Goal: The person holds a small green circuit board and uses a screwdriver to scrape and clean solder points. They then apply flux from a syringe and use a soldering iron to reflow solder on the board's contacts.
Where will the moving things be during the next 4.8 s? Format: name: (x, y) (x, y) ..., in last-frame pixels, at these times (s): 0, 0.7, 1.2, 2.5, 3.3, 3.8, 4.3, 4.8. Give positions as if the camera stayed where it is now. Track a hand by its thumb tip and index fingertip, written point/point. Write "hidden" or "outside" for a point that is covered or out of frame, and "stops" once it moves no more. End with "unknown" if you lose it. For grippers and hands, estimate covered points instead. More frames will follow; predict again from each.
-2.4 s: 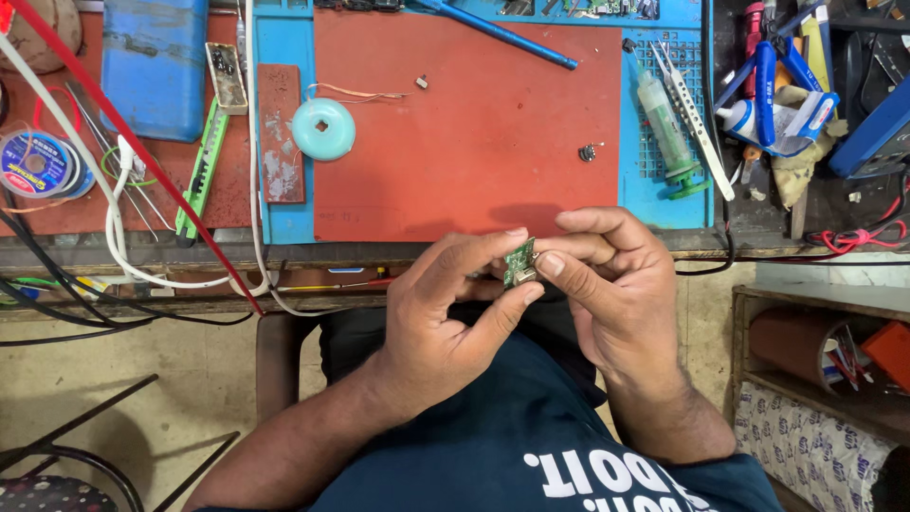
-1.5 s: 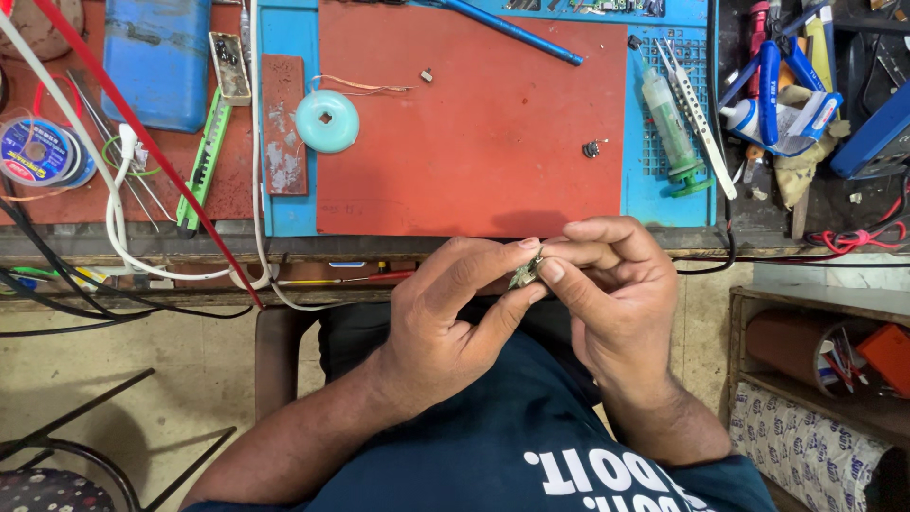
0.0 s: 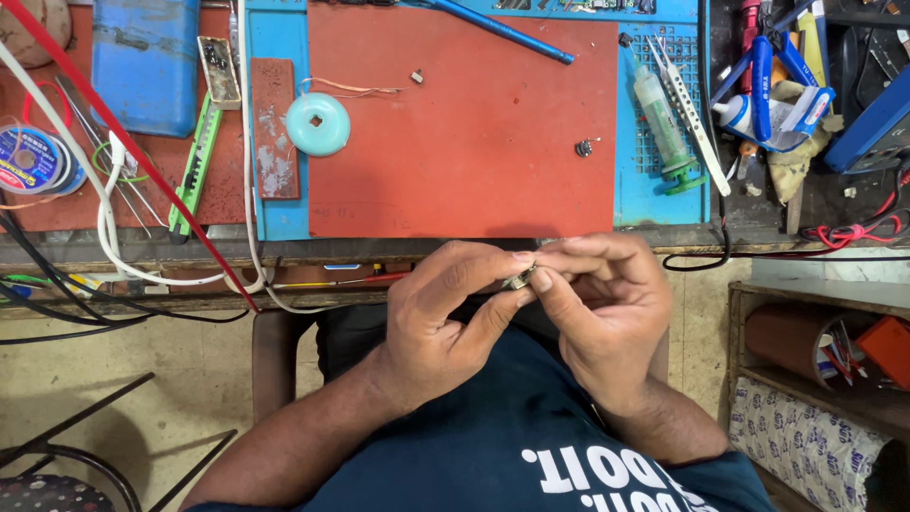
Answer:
small green circuit board: (519, 277) (521, 257) (519, 255) (465, 263) (462, 134) (444, 169) stops
left hand: (526, 296)/(519, 258) (539, 284)/(529, 221) (535, 283)/(531, 222) (461, 260)/(475, 176) (205, 262)/(176, 237) outside (198, 216)/(179, 213) (265, 268)/(253, 263)
right hand: (546, 277)/(573, 245) (557, 244)/(575, 221) (553, 247)/(574, 225) (528, 266)/(518, 219) (528, 157)/(535, 83) (635, 229)/(664, 185) (517, 271)/(522, 258) (589, 308)/(600, 299)

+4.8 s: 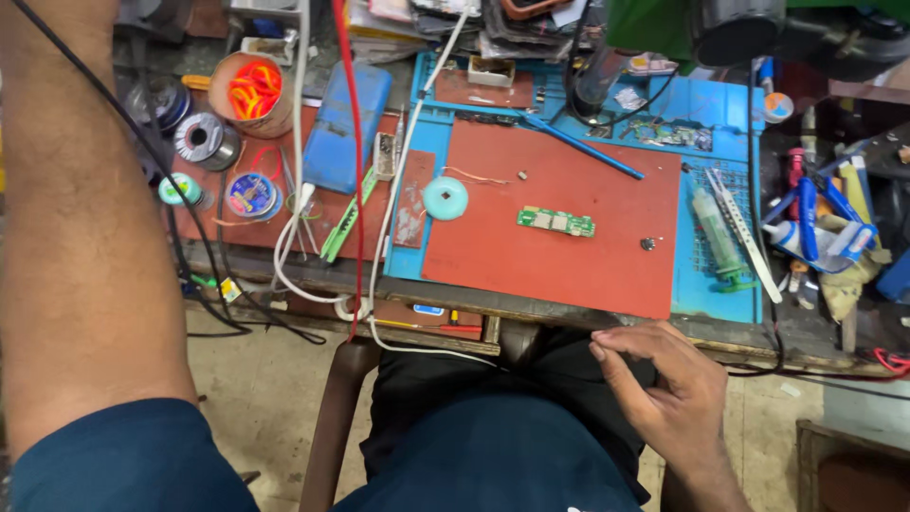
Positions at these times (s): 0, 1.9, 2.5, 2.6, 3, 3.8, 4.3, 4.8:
orange-handled soldering iron: hidden hidden (631, 339) (630, 335) (572, 323) (696, 345) (611, 343) (610, 316)
light teal desoldering wick spool: (445, 198) hidden (390, 207) (394, 224) (409, 289) (410, 273) (382, 169) (382, 169)
thin piece of solder wire: (488, 182) hidden hidden hidden hidden (587, 322) (542, 340) (550, 342)
left hand: (351, 319)/(343, 315) (445, 199)/(445, 194) (436, 181)/(437, 175) (447, 217)/(452, 213) (504, 321)/(507, 297) (410, 265)/(426, 233) (532, 357)/(532, 328) (534, 336)/(528, 323)
right hand: (599, 347)/(605, 336) outside (593, 347)/(612, 335) (572, 346)/(606, 331) (524, 338)/(559, 319) (631, 340)/(692, 349) (553, 366)/(597, 347) (563, 355)/(609, 318)

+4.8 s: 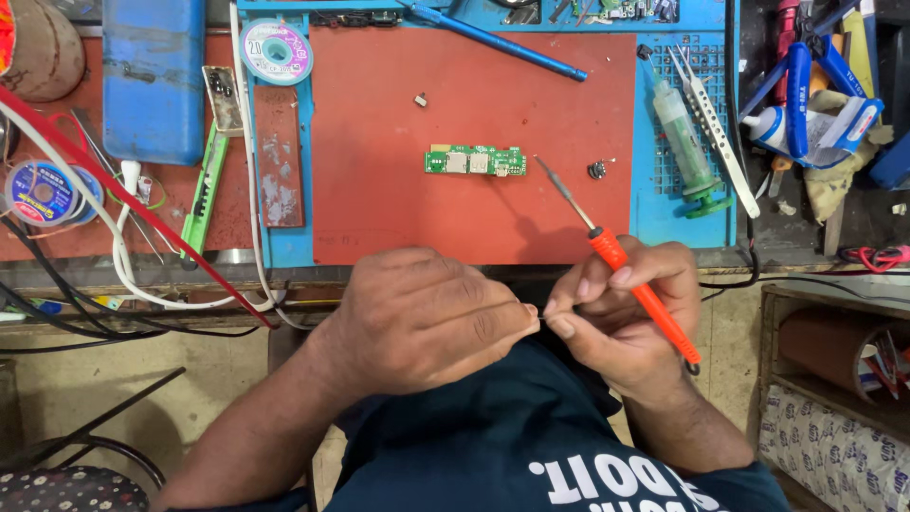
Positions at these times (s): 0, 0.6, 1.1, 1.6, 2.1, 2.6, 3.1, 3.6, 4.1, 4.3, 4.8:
small green circuit board: (475, 161) (491, 165) (474, 157) (485, 164) (471, 163) (489, 162) (486, 166) (495, 168) (496, 168) (496, 166) (522, 186)
orange-handled soldering iron: (626, 270) (562, 161) (605, 198) (628, 274) (626, 239) (699, 150) (671, 250) (621, 291) (612, 240) (607, 205) (616, 195)
thin piece of solder wire: (542, 317) (508, 255) (481, 205) (478, 210) (529, 178) (583, 144) stops
left hand: (519, 317)/(511, 307) (480, 201)/(463, 203) (481, 202)/(468, 205) (475, 202)/(463, 214) (496, 241)/(484, 238) (479, 190)/(477, 173) (461, 198)/(473, 186) (454, 200)/(481, 183) (454, 197)/(489, 177) (458, 193)/(497, 175) (488, 241)/(522, 201)
right hand: (559, 317)/(624, 275) (516, 197)/(538, 159) (573, 220)/(589, 181) (593, 251)/(617, 227) (561, 257)/(601, 214) (635, 135)/(669, 119) (660, 248)/(687, 210) (576, 252)/(595, 237) (572, 211)/(583, 188) (554, 189)/(579, 149) (538, 213)/(591, 153)

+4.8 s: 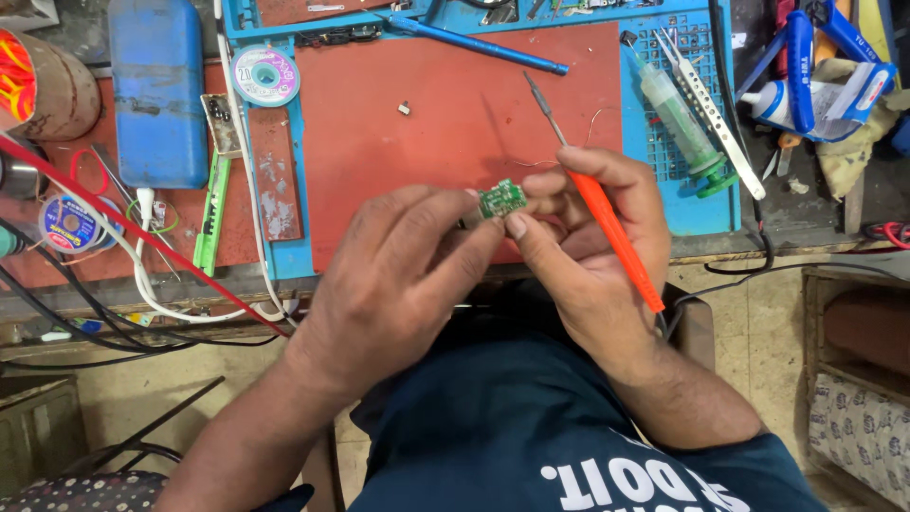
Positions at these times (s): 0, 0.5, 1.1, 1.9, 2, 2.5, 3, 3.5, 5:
small green circuit board: (496, 201) (507, 257) (505, 273) (527, 285) (530, 280) (529, 278) (532, 278) (535, 278) (540, 292)
orange-handled soldering iron: (597, 203) (605, 230) (658, 289) (630, 295) (630, 295) (628, 294) (631, 283) (638, 274) (645, 295)
left hand: (465, 257)/(494, 217) (497, 292)/(498, 236) (518, 288)/(515, 256) (532, 305)/(524, 275) (531, 304)/(526, 272) (530, 301)/(527, 264) (536, 300)/(530, 263) (539, 306)/(533, 262) (539, 313)/(538, 277)
right hand: (519, 225)/(569, 161) (529, 250)/(587, 187) (548, 297)/(651, 261) (553, 294)/(615, 256) (554, 294)/(618, 256) (553, 279)/(617, 239) (556, 271)/(615, 226) (564, 278)/(613, 230) (566, 295)/(624, 250)

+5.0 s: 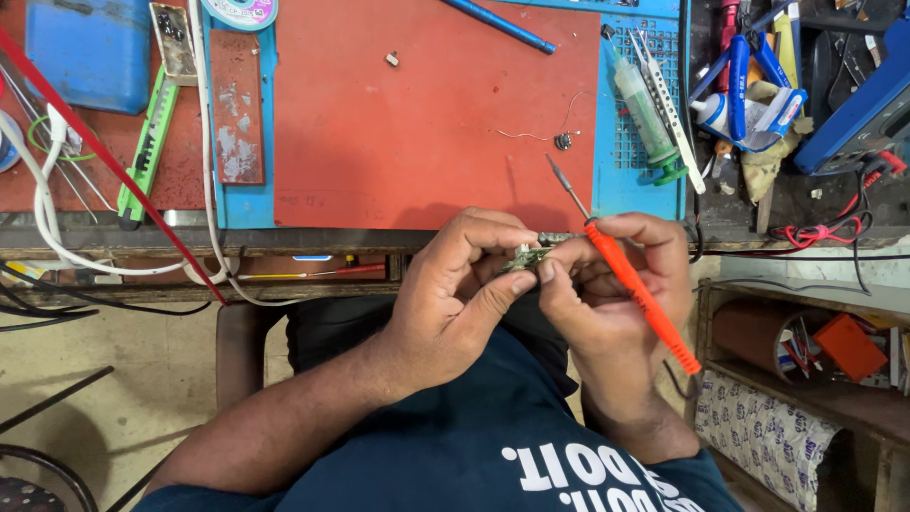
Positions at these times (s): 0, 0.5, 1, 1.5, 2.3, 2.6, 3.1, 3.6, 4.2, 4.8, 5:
small green circuit board: (528, 259) (529, 257) (524, 263) (515, 263) (511, 270) (512, 271) (466, 218) (410, 133) (419, 134) (418, 134) (409, 129)
orange-handled soldering iron: (621, 265) (620, 274) (615, 269) (605, 287) (601, 280) (602, 281) (625, 278) (585, 254) (567, 243) (567, 248) (590, 249)
left hand: (525, 280)/(527, 244) (524, 282)/(526, 240) (524, 280)/(525, 249) (518, 274)/(513, 243) (520, 281)/(512, 247) (515, 282)/(510, 250) (476, 233)/(465, 205) (416, 149)/(411, 116) (423, 148)/(420, 110) (421, 148)/(418, 116) (413, 148)/(410, 112)
right hand: (547, 266)/(605, 222) (550, 271)/(611, 238) (547, 267)/(604, 228) (536, 285)/(596, 245) (535, 282)/(592, 236) (532, 286)/(591, 244) (598, 267)/(623, 231) (560, 219)/(568, 201) (546, 215)/(558, 200) (547, 224)/(563, 211) (568, 252)/(582, 221)

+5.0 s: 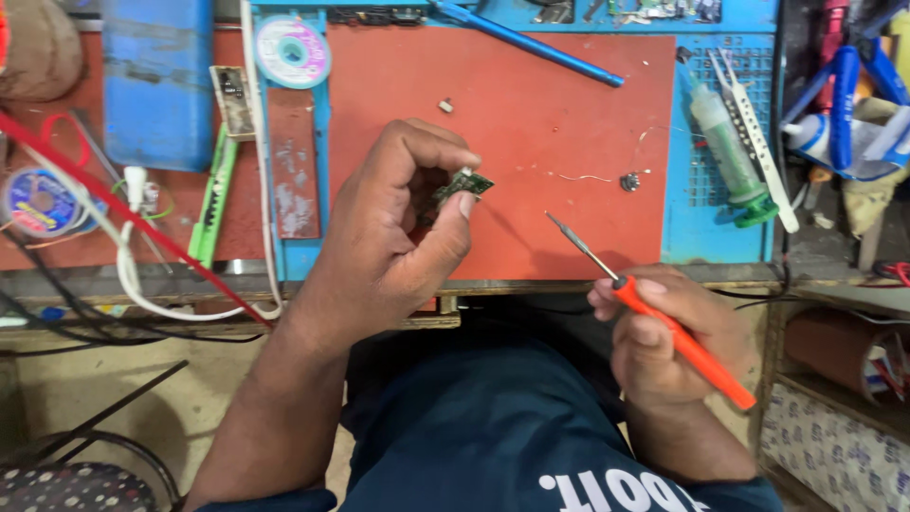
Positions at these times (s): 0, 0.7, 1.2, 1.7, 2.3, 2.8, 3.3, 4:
small green circuit board: (461, 186) (465, 199) (467, 201) stops
orange-handled soldering iron: (654, 316) (624, 309) (615, 307) (617, 307) (612, 304) (613, 307) (669, 317) (658, 281)
left hand: (464, 205)/(462, 171) (470, 216)/(472, 182) (471, 218)/(475, 185) (471, 218)/(476, 185) (472, 217)/(476, 187) (472, 218)/(476, 185) stops
right hand: (629, 318)/(645, 282) (579, 280)/(593, 261) (574, 276)/(589, 261) (574, 278)/(590, 257) (570, 276)/(588, 255) (569, 276)/(589, 256) (630, 271)/(645, 261) (629, 244)/(647, 240)

